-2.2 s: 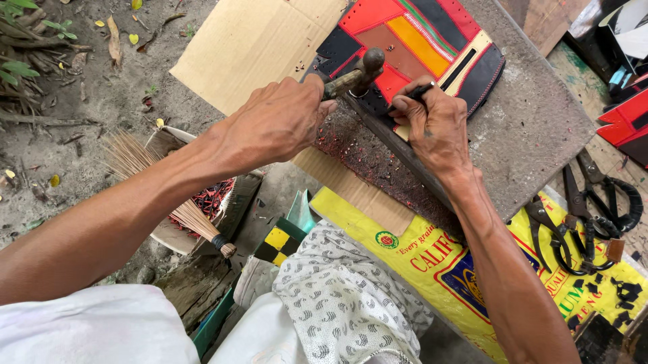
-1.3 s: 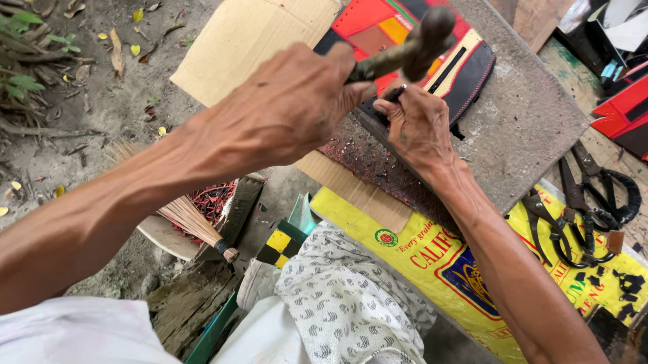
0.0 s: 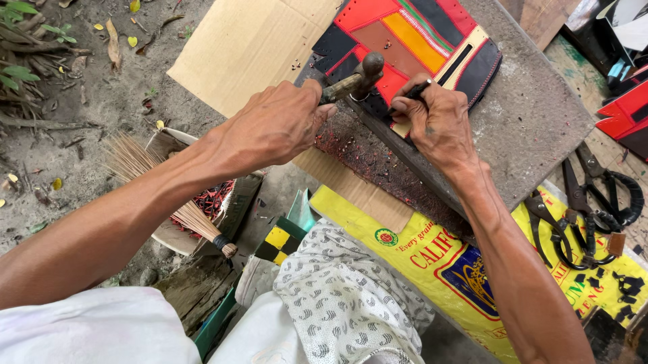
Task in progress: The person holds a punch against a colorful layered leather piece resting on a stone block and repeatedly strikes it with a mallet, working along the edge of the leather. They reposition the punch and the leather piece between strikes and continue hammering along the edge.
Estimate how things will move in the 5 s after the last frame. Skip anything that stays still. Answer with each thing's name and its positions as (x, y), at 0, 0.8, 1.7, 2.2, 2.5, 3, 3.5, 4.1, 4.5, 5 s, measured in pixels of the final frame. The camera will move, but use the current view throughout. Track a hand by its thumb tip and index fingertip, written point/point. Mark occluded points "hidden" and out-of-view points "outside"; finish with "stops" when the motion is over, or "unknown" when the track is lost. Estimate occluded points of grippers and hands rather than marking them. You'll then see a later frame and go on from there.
ball-peen hammer: (342, 88) (436, 15) (353, 82) (350, 97) (350, 98) (358, 93) (435, 50) (381, 82) (316, 28) (281, 14)
black metal hole punch: (413, 94) (403, 98) (400, 96) (422, 100) (420, 100) (411, 102) (411, 101) (403, 107) (433, 97) (470, 86)
colorful patchwork leather piece: (407, 51) (407, 51) (407, 51) (407, 51) (407, 51) (407, 51) (407, 51) (407, 51) (406, 56) (389, 48)
left hand: (330, 110)/(300, 112) (423, 82)/(378, 67) (341, 109)/(308, 112) (340, 117)/(309, 122) (341, 117)/(310, 118) (348, 111)/(317, 109) (401, 100)/(366, 88) (363, 107)/(328, 106) (332, 46)/(304, 34) (315, 21)/(290, 15)
right hand: (402, 95)/(401, 102) (391, 100)/(396, 102) (394, 106)/(391, 95) (412, 102)/(410, 107) (411, 102)/(410, 106) (403, 105)/(403, 105) (397, 107)/(403, 105) (394, 110)/(399, 101) (432, 89)/(433, 100) (470, 75)/(466, 76)

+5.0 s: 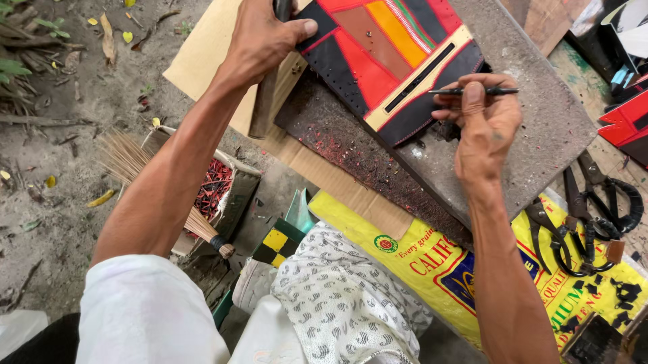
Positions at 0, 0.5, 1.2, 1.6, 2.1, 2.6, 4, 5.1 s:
ball-peen hammer: (280, 15) (292, 43) (298, 70) (298, 68) (298, 68) (273, 21) (386, 56) (346, 100)
black metal hole punch: (473, 92) (413, 107) (420, 102) (410, 108) (404, 105) (397, 102) (388, 97) (395, 103)
left hand: (315, 22)/(290, 16) (321, 22)/(298, 12) (325, 14)/(307, 15) (324, 15)/(306, 14) (324, 17)/(305, 16) outside/(294, 15) (364, 95)/(324, 87) (334, 120)/(308, 120)
right hand: (473, 82)/(469, 82) (403, 101)/(402, 102) (412, 96)/(414, 96) (400, 104)/(400, 107) (391, 103)/(396, 105) (379, 104)/(390, 104) (374, 100)/(383, 100) (384, 103)/(389, 105)

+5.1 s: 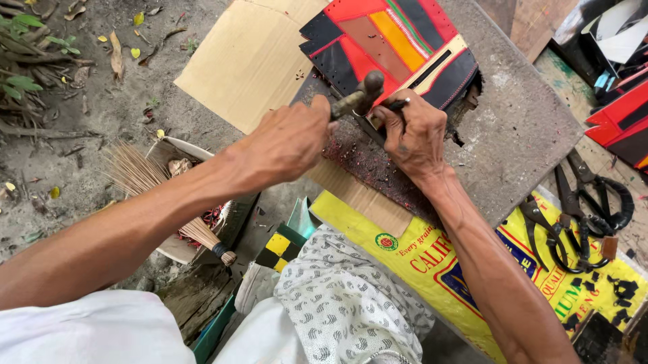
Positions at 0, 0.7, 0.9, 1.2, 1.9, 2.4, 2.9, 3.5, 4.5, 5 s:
ball-peen hammer: (346, 104) (352, 105) (352, 106) (351, 105) (350, 105) (387, 95) (407, 56) (417, 21) (350, 108) (349, 108)
black metal hole punch: (393, 106) (407, 104) (407, 104) (407, 105) (401, 106) (399, 106) (398, 106) (390, 104) (414, 111) (410, 112)
left hand: (335, 122)/(311, 123) (338, 128)/(318, 124) (341, 127)/(318, 123) (342, 126)/(319, 123) (340, 126)/(316, 122) (379, 119)/(344, 107) (394, 86)/(360, 73) (385, 66)/(348, 66) (335, 132)/(313, 126) (335, 133)/(312, 126)
right hand: (382, 106)/(387, 108) (397, 103)/(395, 105) (397, 104)/(393, 107) (397, 105)/(392, 107) (387, 108)/(389, 109) (383, 109)/(390, 107) (385, 107)/(389, 108) (377, 110)/(387, 111) (406, 108)/(401, 116) (398, 112)/(398, 116)

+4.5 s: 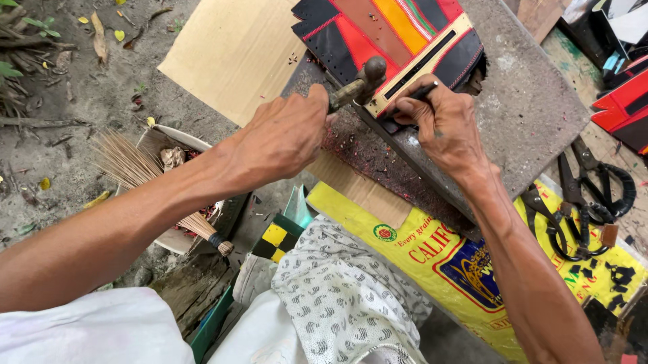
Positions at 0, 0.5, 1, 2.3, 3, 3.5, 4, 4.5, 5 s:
ball-peen hammer: (346, 94) (345, 94) (342, 94) (338, 100) (337, 102) (336, 98) (345, 83) (409, 17) (386, 69)
black metal hole punch: (414, 97) (410, 98) (410, 102) (409, 88) (406, 102) (404, 99) (406, 94) (400, 94) (396, 97)
left hand: (331, 121)/(308, 114) (331, 122)/(306, 114) (324, 126)/(302, 115) (305, 131)/(296, 120) (318, 127)/(299, 121) (318, 122)/(297, 115) (334, 104)/(304, 103) (373, 61)/(353, 47) (373, 94)/(338, 89)
right hand: (406, 94)/(400, 102) (398, 98)/(398, 102) (393, 106)/(392, 105) (396, 99)/(392, 102) (392, 107)/(389, 107) (392, 103)/(395, 103) (397, 103)/(392, 101) (388, 102)/(391, 99) (388, 104)/(394, 102)

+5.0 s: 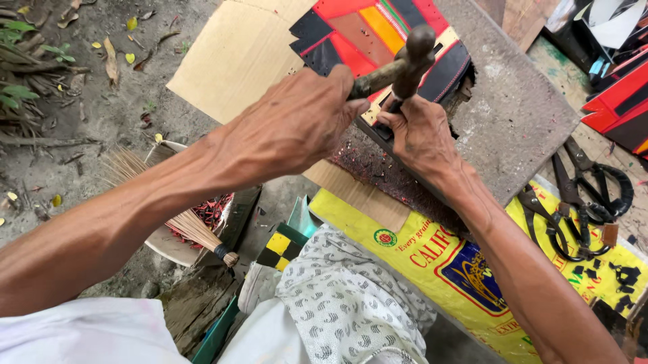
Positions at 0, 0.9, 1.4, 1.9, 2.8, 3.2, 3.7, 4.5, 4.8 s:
ball-peen hammer: (377, 79) (345, 112) (342, 117) (356, 115) (348, 93) (349, 93) (349, 91) (371, 91) (368, 95)
black metal hole punch: (391, 105) (397, 106) (438, 129) (417, 102) (409, 101) (397, 106) (399, 105) (391, 108) (388, 114)
left hand: (366, 102)/(333, 99) (326, 137)/(310, 131) (333, 139)/(307, 134) (339, 136)/(316, 134) (336, 117)/(308, 114) (336, 117)/(308, 112) (336, 113)/(310, 111) (363, 119)/(332, 109) (354, 124)/(324, 118)
right hand: (383, 113)/(389, 111) (386, 110)/(388, 109) (433, 121)/(430, 124) (402, 104)/(402, 105) (402, 102)/(400, 103) (388, 112)/(386, 106) (387, 111)/(387, 106) (387, 112)/(387, 100) (386, 111)/(390, 101)

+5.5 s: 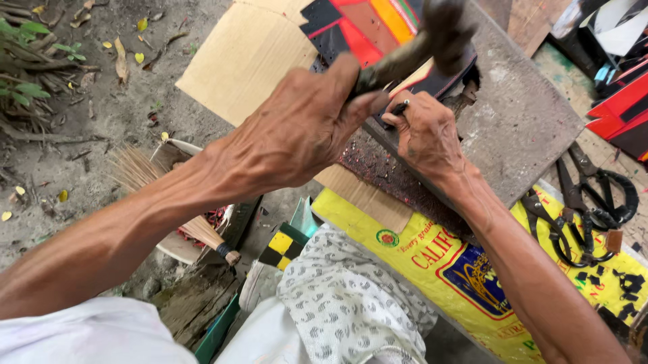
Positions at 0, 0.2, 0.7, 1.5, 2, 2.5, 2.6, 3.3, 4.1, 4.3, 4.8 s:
ball-peen hammer: (393, 67) (372, 93) (381, 98) (346, 108) (315, 95) (305, 30) (309, 29) (377, 54) (368, 69) stops
black metal hole punch: (398, 109) (392, 111) (393, 109) (393, 110) (469, 112) (459, 111) (460, 113) (562, 90) (536, 191) (531, 190) (592, 249)
colorful patchwork leather piece: (385, 35) (385, 35) (385, 35) (385, 35) (385, 35) (397, 40) (402, 45) (500, 152) (483, 151) (489, 152) (607, 183)
left hand: (375, 103)/(341, 95) (363, 121)/(333, 118) (372, 117)/(342, 111) (332, 135)/(312, 126) (326, 113)/(310, 127) (329, 43)/(313, 40) (334, 45)/(317, 42) (368, 74)/(363, 51) (434, 92)/(436, 79) (448, 96)/(444, 85) (531, 126)/(536, 106)
right hand: (387, 114)/(393, 108) (389, 115)/(391, 103) (384, 114)/(389, 106) (384, 119)/(390, 111) (460, 111)/(465, 99) (438, 124)/(448, 84) (441, 127)/(449, 85) (544, 101)/(547, 93) (525, 187)/(523, 177) (515, 187)/(519, 174) (569, 224)/(582, 216)

